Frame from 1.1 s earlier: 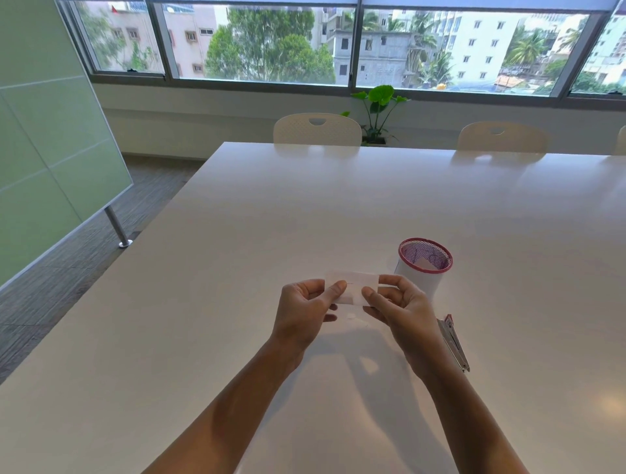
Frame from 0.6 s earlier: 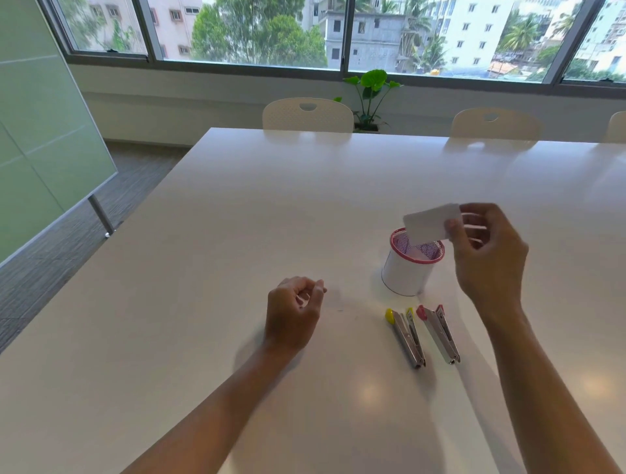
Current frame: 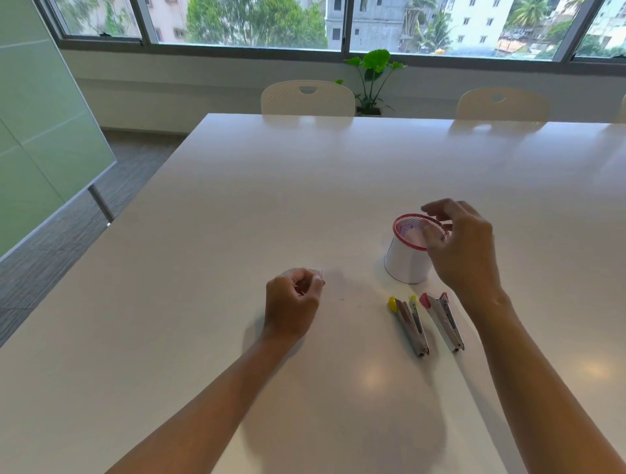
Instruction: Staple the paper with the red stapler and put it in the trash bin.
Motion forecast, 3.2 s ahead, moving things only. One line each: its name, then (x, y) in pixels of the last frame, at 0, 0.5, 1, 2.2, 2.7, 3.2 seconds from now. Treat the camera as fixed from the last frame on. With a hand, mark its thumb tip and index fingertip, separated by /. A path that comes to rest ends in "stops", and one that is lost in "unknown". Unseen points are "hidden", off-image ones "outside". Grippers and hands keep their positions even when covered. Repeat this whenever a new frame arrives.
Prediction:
right hand: (419, 222)/(420, 210) (358, 303)/(352, 302) (355, 300)/(353, 302) (339, 298)/(337, 288) (342, 297)/(336, 288) (403, 229)/(402, 220)

